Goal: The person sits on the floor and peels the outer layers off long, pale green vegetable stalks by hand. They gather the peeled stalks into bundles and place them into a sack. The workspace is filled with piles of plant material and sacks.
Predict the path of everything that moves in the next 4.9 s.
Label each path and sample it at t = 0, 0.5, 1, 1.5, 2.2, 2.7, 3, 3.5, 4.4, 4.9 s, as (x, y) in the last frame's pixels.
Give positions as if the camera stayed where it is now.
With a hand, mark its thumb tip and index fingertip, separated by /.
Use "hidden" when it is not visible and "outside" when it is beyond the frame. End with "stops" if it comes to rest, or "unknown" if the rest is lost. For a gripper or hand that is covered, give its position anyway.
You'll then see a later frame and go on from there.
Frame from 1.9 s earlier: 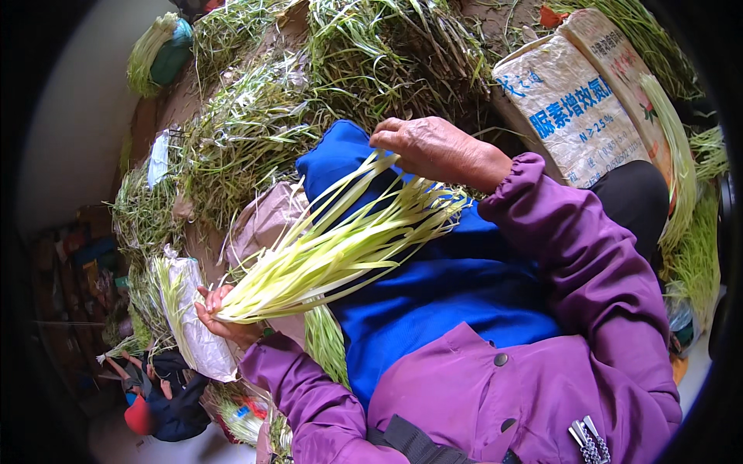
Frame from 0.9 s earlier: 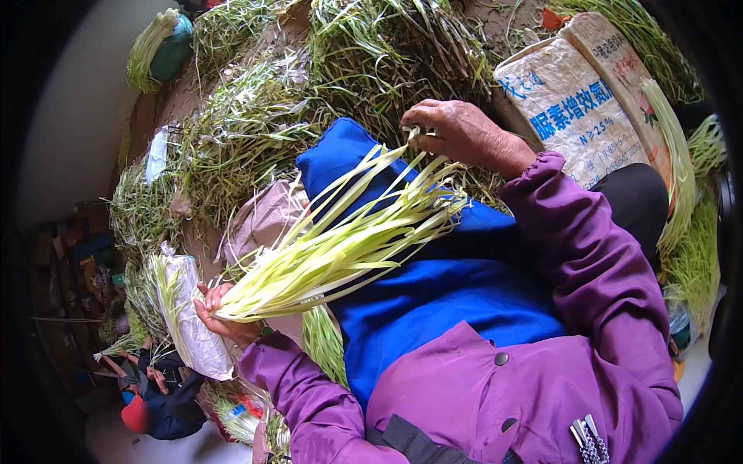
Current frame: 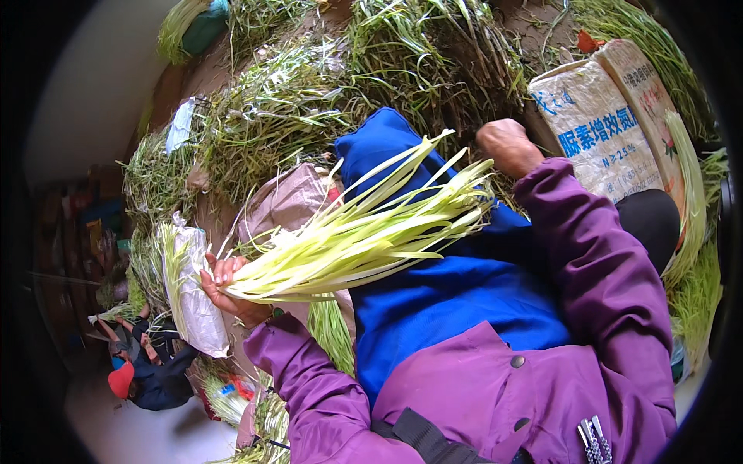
bundle of pale yellow-green stalks: (339, 244) (317, 264) (311, 270) (330, 248) (334, 234) stops
left hand: (201, 271)/(208, 254) (186, 275)/(192, 254) (180, 278)/(186, 255) (179, 262)/(186, 239) (197, 263)/(203, 250) (198, 265)/(205, 252) (199, 260)/(205, 246) (202, 262)/(207, 249) stops
right hand: (488, 150)/(494, 150) (370, 172)/(354, 157) (377, 164)/(377, 162) (452, 196)/(444, 173) (451, 164)/(447, 152) (415, 146)/(417, 138) (428, 142)/(435, 140) (494, 138)/(485, 123) (469, 154)/(475, 156) (478, 174)/(469, 156)

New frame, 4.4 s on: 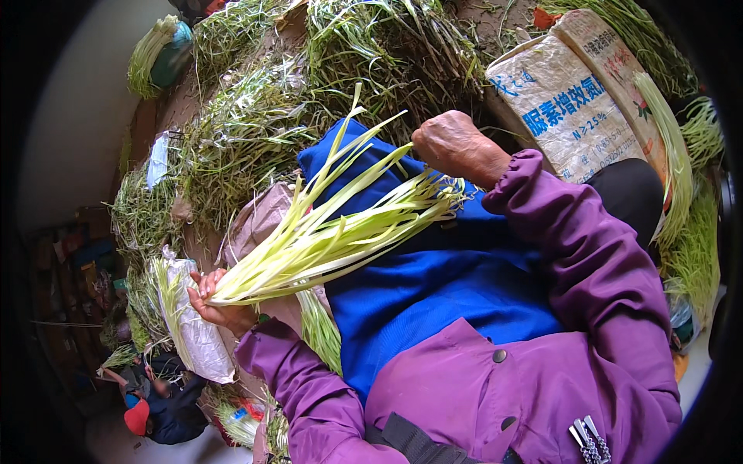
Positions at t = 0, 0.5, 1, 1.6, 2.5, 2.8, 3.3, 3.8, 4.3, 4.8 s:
bundle of pale yellow-green stalks: (313, 247) (313, 244) (307, 224) (309, 245) (304, 247) (305, 242) (314, 244) (317, 247) (310, 243) (308, 240)
left hand: (188, 287)/(192, 274) (194, 287)/(197, 275) (194, 284)/(196, 268) (204, 289)/(207, 275) (201, 286)/(205, 270) (198, 280)/(202, 265) (200, 284)/(204, 272) (200, 285)/(205, 271) (193, 282)/(197, 270) (193, 286)/(197, 274)
right hand: (429, 148)/(436, 149) (438, 167)/(429, 150) (416, 113)/(412, 99) (441, 238)/(443, 227) (403, 196)/(409, 194) (418, 179)/(423, 180) (443, 118)/(440, 103) (412, 132)/(417, 128) (474, 142)/(482, 142) (438, 198)/(426, 179)

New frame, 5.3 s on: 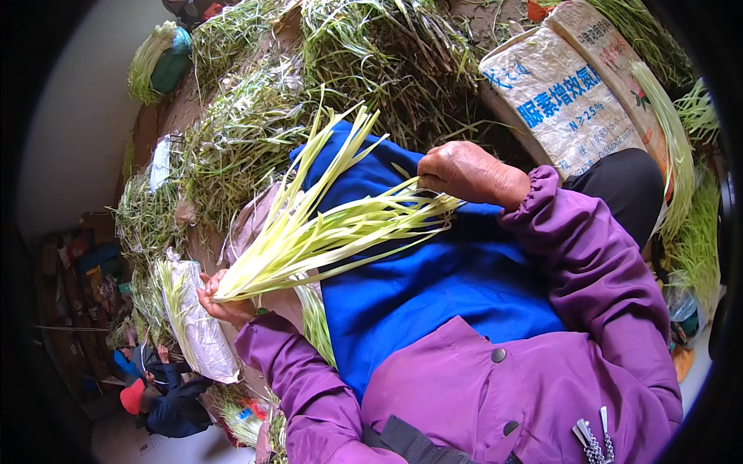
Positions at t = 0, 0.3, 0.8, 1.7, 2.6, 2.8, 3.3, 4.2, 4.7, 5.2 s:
bundle of pale yellow-green stalks: (308, 238) (307, 237) (307, 236) (301, 233) (301, 233) (301, 232) (299, 221) stops
left hand: (197, 287)/(200, 273) (196, 288)/(198, 274) (197, 287)/(201, 272) (195, 282)/(199, 268) (193, 280)/(196, 267) (194, 280)/(197, 267) (189, 274)/(192, 261) (200, 275)/(204, 261) (199, 274)/(202, 261) (194, 277)/(198, 267)
right hand: (426, 182)/(432, 178) (452, 161)/(456, 159) (424, 190)/(424, 187) (404, 211)/(421, 202) (413, 205)/(417, 205) (420, 173)/(422, 181) (399, 150)/(404, 144) (401, 184)/(393, 172) (394, 183)/(399, 177) (488, 147)/(493, 151)

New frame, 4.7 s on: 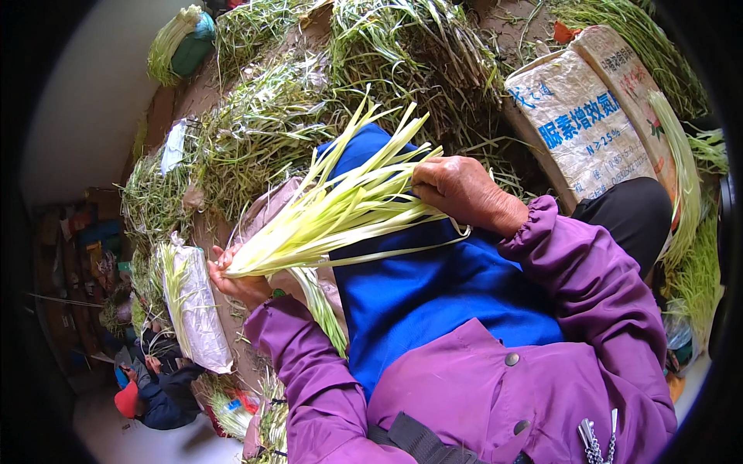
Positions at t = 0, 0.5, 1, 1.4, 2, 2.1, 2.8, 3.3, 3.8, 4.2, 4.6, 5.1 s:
left hand: (207, 261)/(212, 248) (201, 264)/(207, 254) (201, 266)/(207, 253) (204, 267)/(209, 254) (202, 261)/(208, 250) (200, 262)/(206, 250) (203, 263)/(210, 251) (202, 260)/(209, 247) (196, 258)/(203, 249) (199, 259)/(205, 250) (201, 258)/(206, 248) (197, 249)/(202, 240)
right hand: (419, 190)/(424, 184) (509, 164)/(514, 168) (438, 184)/(436, 170) (449, 178)/(452, 170) (457, 167)/(461, 168) (454, 164)/(457, 167) (433, 187)/(434, 177) (430, 177)/(430, 176) (478, 149)/(484, 147) (443, 216)/(444, 200) (455, 205)/(469, 203) (459, 192)/(466, 195)

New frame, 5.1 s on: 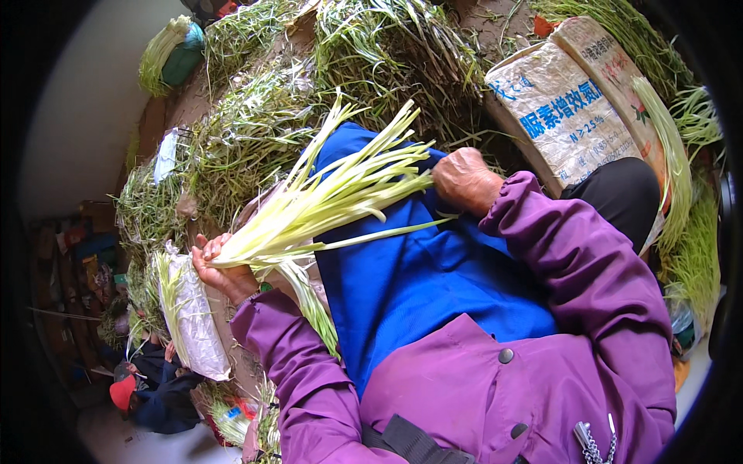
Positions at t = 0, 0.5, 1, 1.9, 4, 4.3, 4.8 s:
bundle of pale yellow-green stalks: (308, 206) (303, 215) (306, 214) (305, 220) (241, 138) (243, 125) (246, 120)
left hand: (189, 249)/(194, 240) (188, 259)/(194, 252) (193, 257)/(198, 248) (190, 253)/(195, 244) (124, 153)/(129, 147) (117, 133)/(124, 124) (127, 109)/(137, 93)
right hand: (444, 184)/(451, 187) (460, 193)/(466, 180) (449, 218)/(450, 215) (394, 184)/(398, 181) (468, 145)/(468, 140) (433, 135)/(425, 116) (433, 110)/(422, 123)

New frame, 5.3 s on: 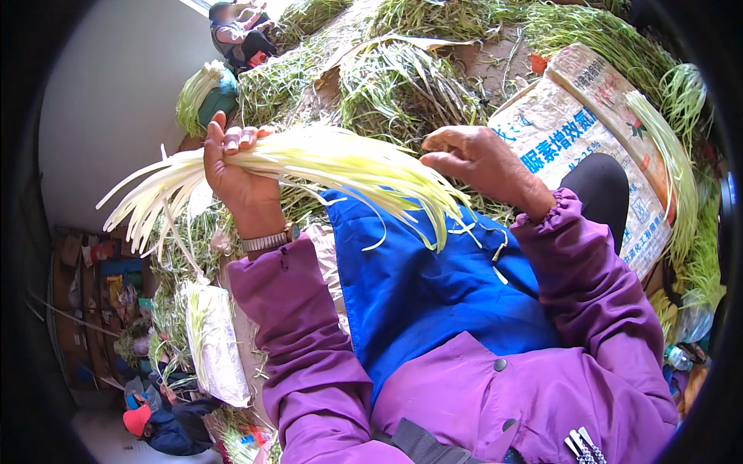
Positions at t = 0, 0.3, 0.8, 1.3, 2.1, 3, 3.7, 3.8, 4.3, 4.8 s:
bundle of pale yellow-green stalks: (302, 158) (316, 158) (341, 137) (536, 107) (616, 124) (695, 154) (619, 117) (619, 120) (664, 136) hidden
left hand: (206, 131)/(218, 116) (225, 119)/(241, 103) (307, 90)/(325, 82) (543, 155)/(552, 161) (577, 208)/(587, 208) (505, 187)/(504, 183) (493, 218)/(494, 217) (494, 217)/(494, 215) (545, 201)/(561, 174) (413, 233)/(417, 211)
right hand: (429, 159)/(433, 153) (421, 147)/(418, 155) (491, 147)/(502, 148) (514, 59)/(461, 78) (586, 74)/(557, 58) unknown

